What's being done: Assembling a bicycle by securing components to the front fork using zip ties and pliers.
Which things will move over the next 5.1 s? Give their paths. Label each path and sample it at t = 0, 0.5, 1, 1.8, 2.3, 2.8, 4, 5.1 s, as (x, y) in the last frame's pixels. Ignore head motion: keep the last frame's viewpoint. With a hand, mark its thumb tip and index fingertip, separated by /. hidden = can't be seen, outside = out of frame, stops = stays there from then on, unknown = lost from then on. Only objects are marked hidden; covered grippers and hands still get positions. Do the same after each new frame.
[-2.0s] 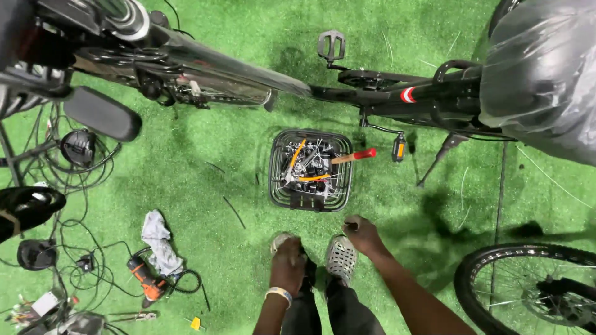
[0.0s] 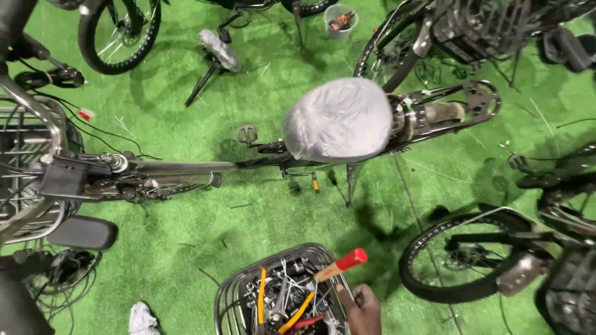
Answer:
black wire basket of tools and parts: (284, 300) (268, 329) outside outside outside outside outside outside
right hand: (340, 289)/(349, 303) (319, 277)/(331, 290) outside outside outside outside outside outside

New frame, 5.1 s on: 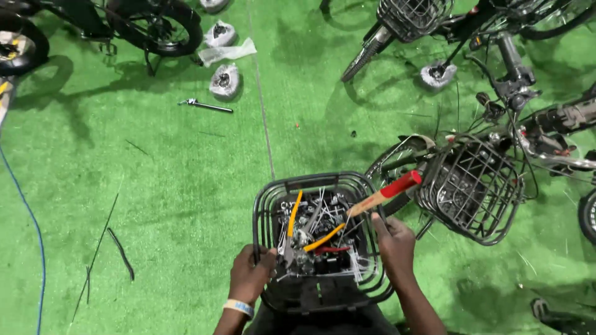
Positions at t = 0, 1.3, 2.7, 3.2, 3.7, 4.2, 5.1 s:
black wire basket of tools and parts: (319, 240) (307, 273) (321, 252) stops
black Phoenix bicycle without a saddle: (526, 135) (526, 135) (526, 135) (526, 135) (506, 194) (499, 188) (525, 184)
left hand: (274, 261)/(269, 264) (279, 284)/(278, 289) (319, 250)/(316, 247) (408, 225)/(406, 202) (407, 221)/(396, 208) (407, 178)/(395, 169) (506, 224)/(500, 214)
right hand: (376, 224)/(379, 243) (339, 258)/(338, 259) (369, 205)/(373, 201) (468, 191)/(495, 185) (540, 242)/(553, 220) (534, 243)/(540, 236) (499, 200)/(511, 193)

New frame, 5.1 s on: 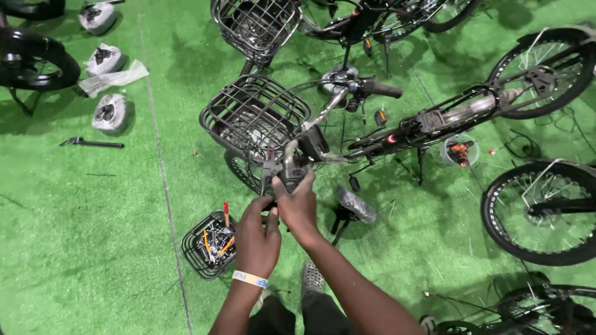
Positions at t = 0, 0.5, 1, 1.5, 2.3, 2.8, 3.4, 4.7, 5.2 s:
black Phoenix bicycle without a saddle: (372, 146) (369, 143) (383, 163) (351, 186) (350, 182) (315, 172) (321, 184) (294, 158) (284, 162)
left hand: (273, 215)/(270, 202) (293, 213)/(276, 195) (259, 223)/(237, 219) (199, 266)/(188, 276) (184, 260)/(174, 274) (195, 288)/(190, 303) (233, 257)/(233, 269) (247, 199)/(235, 207) (234, 195)/(218, 204)
right hand: (278, 182)/(309, 168) (284, 191)/(302, 171) (415, 156)/(417, 155) (449, 167)/(467, 154) (447, 160)/(462, 164) (387, 152)/(402, 138) (394, 155)/(404, 130) (331, 201)/(333, 196) (332, 218)/(332, 217)

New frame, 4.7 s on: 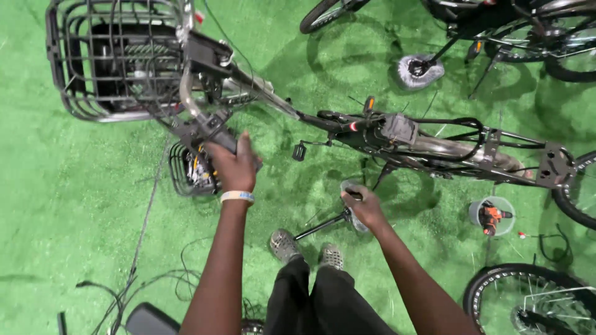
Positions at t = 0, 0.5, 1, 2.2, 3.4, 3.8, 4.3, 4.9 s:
black wire basket of tools and parts: (194, 168) (194, 168) (194, 168) (263, 204) (250, 255) (215, 256) (211, 277) (182, 296)
black Phoenix bicycle without a saddle: (335, 127) (325, 120) outside stops
left hand: (245, 137)/(229, 137) (236, 122)/(214, 121) (260, 195)/(254, 189) (240, 213)/(228, 205) (199, 296)/(192, 293) (181, 334)/outside outside outside
right hand: (342, 198)/(349, 193) (330, 217)/(331, 215) (302, 202)/(302, 198) (274, 238)/(275, 231) (209, 275)/(213, 262) outside outside outside

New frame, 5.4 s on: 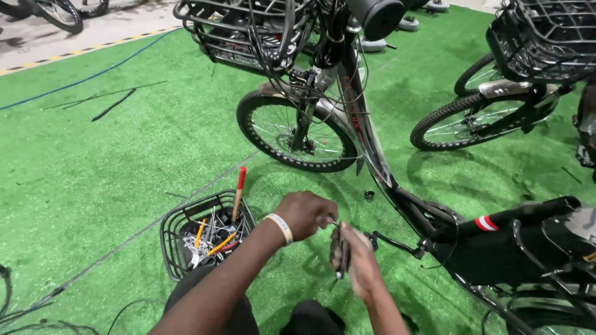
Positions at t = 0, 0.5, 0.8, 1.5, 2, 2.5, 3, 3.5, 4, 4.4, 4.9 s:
folding hex key multi-tool: (342, 249) (340, 271) (330, 217) (328, 202) (327, 206) (330, 200) (334, 192) (324, 206) (332, 193) (333, 205) (335, 210)
left hand: (324, 217)/(329, 220) (300, 194)/(301, 189) (307, 189)/(305, 186) (296, 178)/(301, 179) (301, 189)/(298, 184) (300, 185)/(299, 182) (297, 187)/(301, 190) (303, 188)/(302, 184) (305, 186)/(304, 184) (305, 189)/(311, 190) (307, 186)/(303, 184)
right hand: (347, 224)/(332, 236) (344, 237)/(339, 245) (336, 193)/(332, 202) (328, 181)/(331, 187) (322, 185)/(321, 190) (335, 187)/(325, 195) (325, 192)/(330, 191) (324, 195)/(319, 206) (329, 189)/(327, 190) (333, 188)/(332, 191) (335, 186)/(338, 193)

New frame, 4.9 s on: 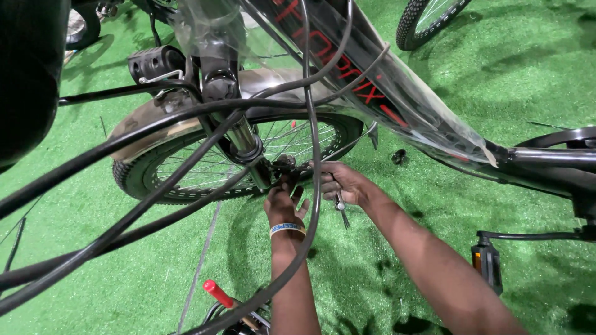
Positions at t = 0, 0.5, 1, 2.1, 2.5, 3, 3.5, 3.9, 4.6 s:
folding hex key multi-tool: (337, 195) (341, 194) (320, 171) (319, 178) (305, 171) (305, 161) (312, 154) (315, 156) (326, 173)
left hand: (280, 187)/(274, 188) (283, 190)/(278, 188) (273, 189)/(277, 185) (292, 182)/(280, 179) (278, 187)/(275, 184) (272, 188)/(272, 191) (272, 182)/(278, 187) (271, 187)/(277, 188) (287, 191)/(289, 182)
right hand: (313, 165)/(323, 171) (312, 166)/(324, 176) (300, 162)/(313, 159) (300, 175)/(301, 167) (309, 171)/(304, 162) (314, 175)/(307, 162) (308, 172)/(307, 153) (310, 175)/(309, 165) (319, 173)/(310, 168)

